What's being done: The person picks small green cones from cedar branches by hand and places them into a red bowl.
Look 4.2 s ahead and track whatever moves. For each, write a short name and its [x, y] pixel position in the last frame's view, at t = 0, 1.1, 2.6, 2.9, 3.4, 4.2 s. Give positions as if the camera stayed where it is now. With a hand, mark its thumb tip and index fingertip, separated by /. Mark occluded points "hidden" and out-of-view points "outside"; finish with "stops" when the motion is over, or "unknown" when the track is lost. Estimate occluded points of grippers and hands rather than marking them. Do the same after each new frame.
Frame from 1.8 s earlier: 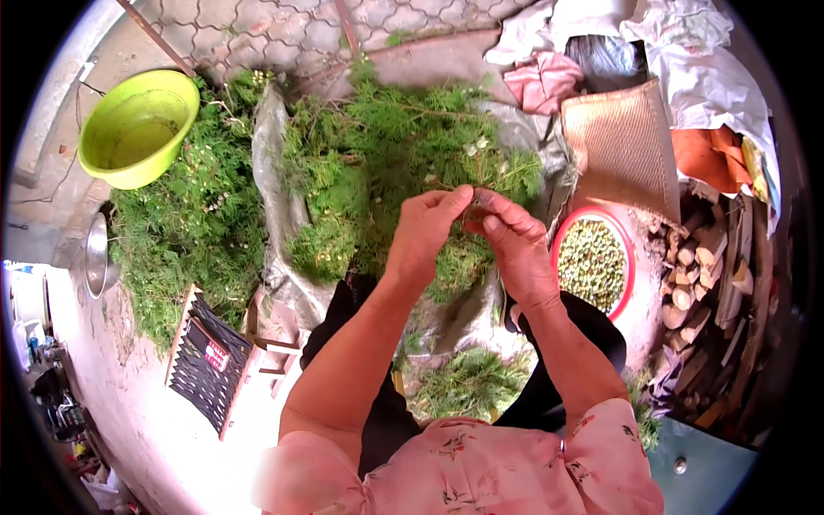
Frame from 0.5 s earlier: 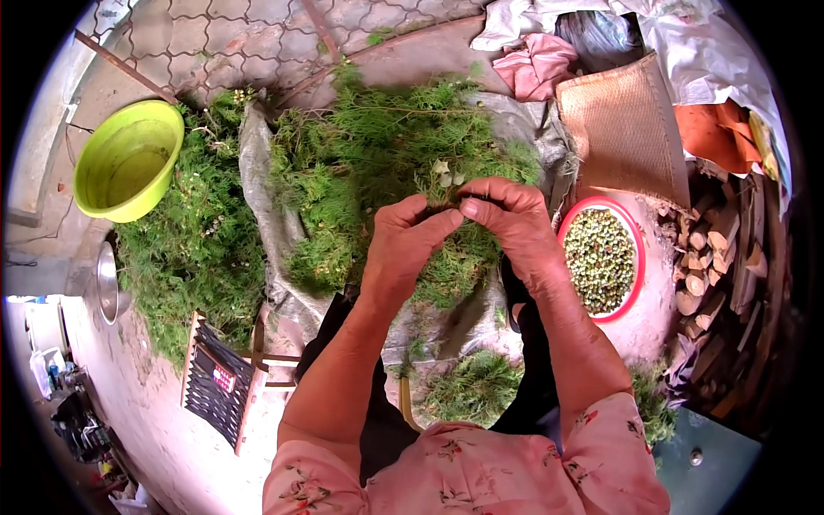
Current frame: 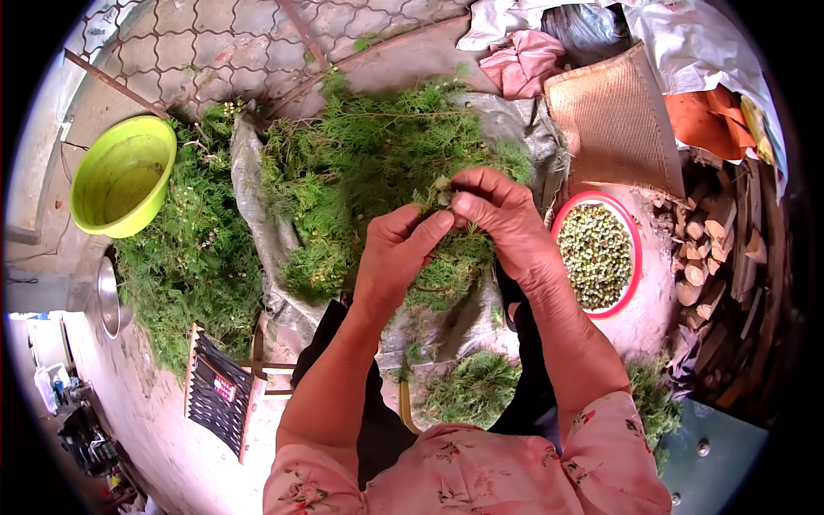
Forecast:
thin cedar sprig: [445, 212] [444, 227] [410, 241] hidden hidden hidden
left hand: [448, 219]/[452, 222] [445, 229]/[445, 234] [331, 184]/[346, 189] [267, 190]/[278, 190] [316, 213]/[333, 216] [460, 378]/[459, 373]
right hand: [460, 198]/[455, 186] [454, 206]/[450, 193] [459, 239]/[447, 239] [484, 341]/[487, 340] [434, 300]/[432, 299] [432, 292]/[430, 290]

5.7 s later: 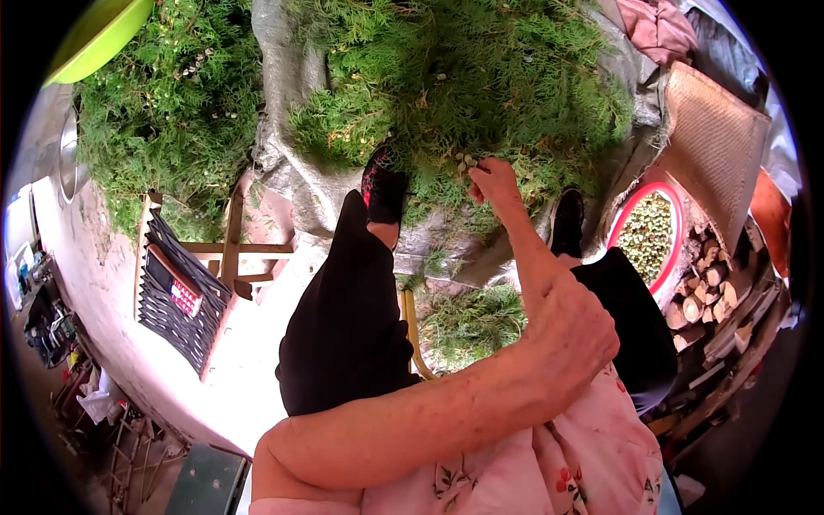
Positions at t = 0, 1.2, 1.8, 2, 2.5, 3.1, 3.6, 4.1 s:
cedar sprig with a cluster of pale cones: [463, 167] [644, 225] [650, 261] [658, 274] [655, 284] [657, 289] [652, 276] [680, 232]
handful of small green cones: hidden hidden hidden hidden hidden [696, 212] [707, 225] [717, 237]
left hand: [561, 355]/[563, 345] [624, 210]/[657, 185] [660, 220]/[667, 209] [668, 242]/[672, 233] [653, 244]/[649, 238] [666, 247]/[666, 241] [660, 219]/[654, 211] [690, 208]/[674, 188]
right hand: [474, 170]/[473, 174] [663, 228]/[661, 203] [681, 216]/[677, 189] [696, 230]/[677, 195] [701, 244]/[692, 216] [709, 220]/[686, 194] [700, 221]/[679, 205] [735, 213]/[720, 200]

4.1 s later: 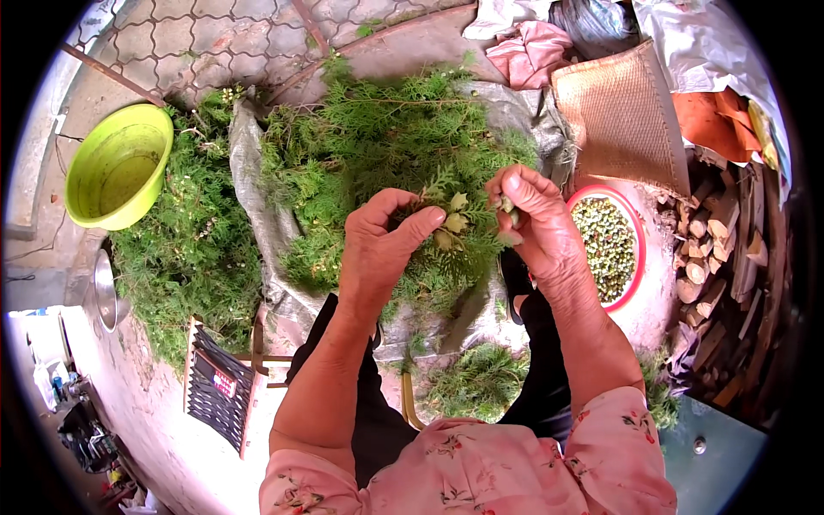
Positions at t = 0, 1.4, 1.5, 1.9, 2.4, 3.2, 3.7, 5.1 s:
cedar sprig with a cluster of pale cones: [453, 229] [479, 255] [480, 257] [488, 261] [514, 257] [498, 363] [497, 385] [497, 380]
handful of small green cones: [507, 207] [484, 211] [483, 211] [505, 218] hidden hidden hidden hidden
left hand: [439, 213]/[434, 209] [459, 243]/[467, 236] [460, 246]/[468, 241] [477, 251]/[481, 254] [501, 261]/[498, 262] [491, 362]/[493, 356] [494, 379]/[492, 382] [490, 391]/[488, 361]
right hand: [504, 180]/[496, 181] [490, 201]/[474, 191] [484, 212]/[469, 204] [484, 227]/[483, 211] [629, 226]/[631, 215] [506, 378]/[517, 353] [521, 385]/[522, 362] [617, 300]/[611, 293]

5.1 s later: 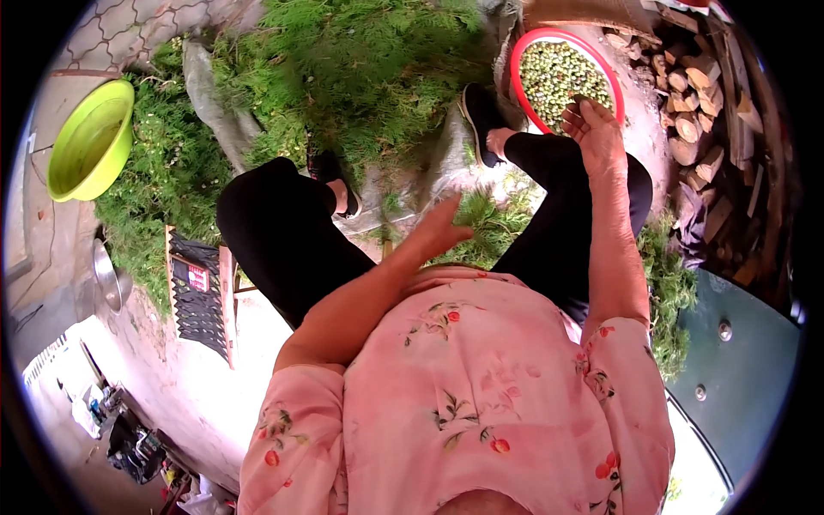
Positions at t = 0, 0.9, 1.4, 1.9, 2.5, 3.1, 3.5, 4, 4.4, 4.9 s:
left hand: [470, 224]/[462, 194] [228, 51]/[236, 48] [240, 34]/[250, 31] [243, 33]/[255, 28] [253, 34]/[268, 26] [263, 30]/[282, 22] [270, 28]/[287, 23] [274, 25]/[294, 19] [285, 13]/[307, 2] [280, 22]/[298, 17]
right hand: [587, 102]/[578, 98] [420, 114]/[420, 106] [415, 79]/[414, 76] [433, 167]/[433, 170] [428, 152]/[424, 140] [435, 185]/[430, 180] [449, 121]/[451, 121] [443, 126]/[447, 124] [438, 130]/[442, 126] [451, 110]/[448, 105]

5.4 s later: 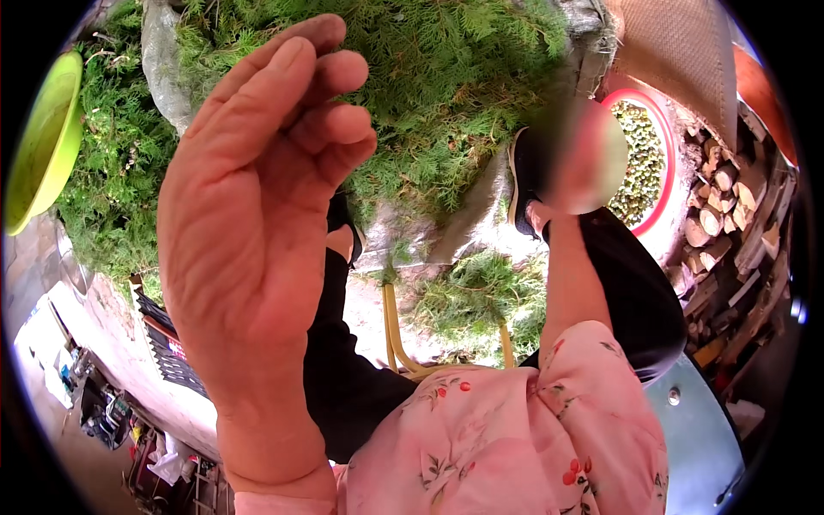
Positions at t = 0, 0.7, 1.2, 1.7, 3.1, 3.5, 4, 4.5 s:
small cedar twig with a green cone: hidden hidden hidden hidden [423, 156] [479, 138] hidden hidden
left hand: [280, 60]/[330, 32] [264, 67]/[319, 39] [278, 66]/[338, 39] [261, 83]/[323, 52] [410, 169]/[395, 169] [453, 256]/[443, 254] [478, 340]/[485, 332] [498, 378]/[496, 370]
right hand: [567, 144]/[577, 139] [439, 213]/[433, 204] [440, 212]/[437, 203] [410, 198]/[406, 191] [427, 172]/[406, 155] [491, 140]/[474, 130] [611, 153]/[634, 151] [437, 253]/[426, 241]

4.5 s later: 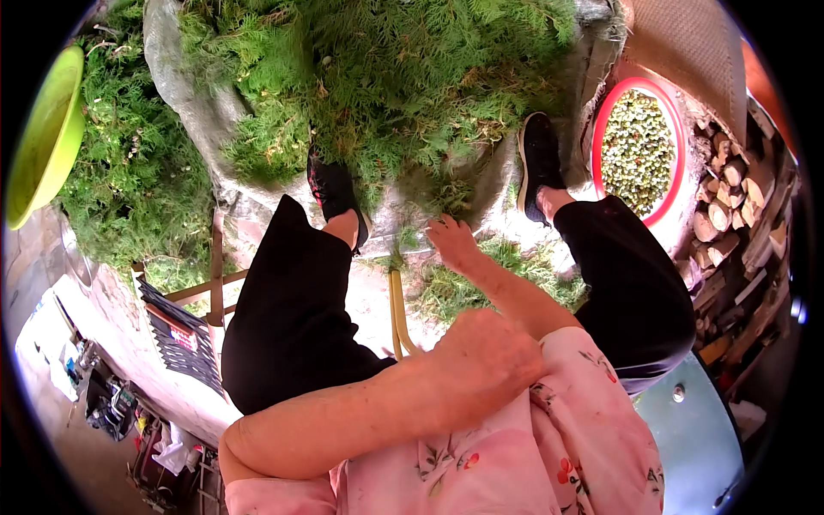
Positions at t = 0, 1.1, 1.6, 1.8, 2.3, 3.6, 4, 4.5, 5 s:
grey woven tarp: [418, 206] [418, 206] [435, 225] [433, 223] [444, 221] [433, 207] stops
left hand: [507, 370]/[505, 361] [497, 389]/[497, 382] [491, 386]/[488, 382] [506, 385]/[502, 385] [485, 369]/[483, 370] [476, 327]/[493, 319] [488, 322]/[493, 315] [491, 328]/[502, 305] [498, 318]/[503, 304]
right hand: [443, 239]/[432, 227] [416, 246]/[407, 224] [446, 267]/[445, 265] [438, 255]/[436, 253] [456, 228]/[456, 228] [464, 125]/[466, 107] [440, 149]/[442, 118] [485, 84]/[498, 67] [485, 94]/[489, 91]

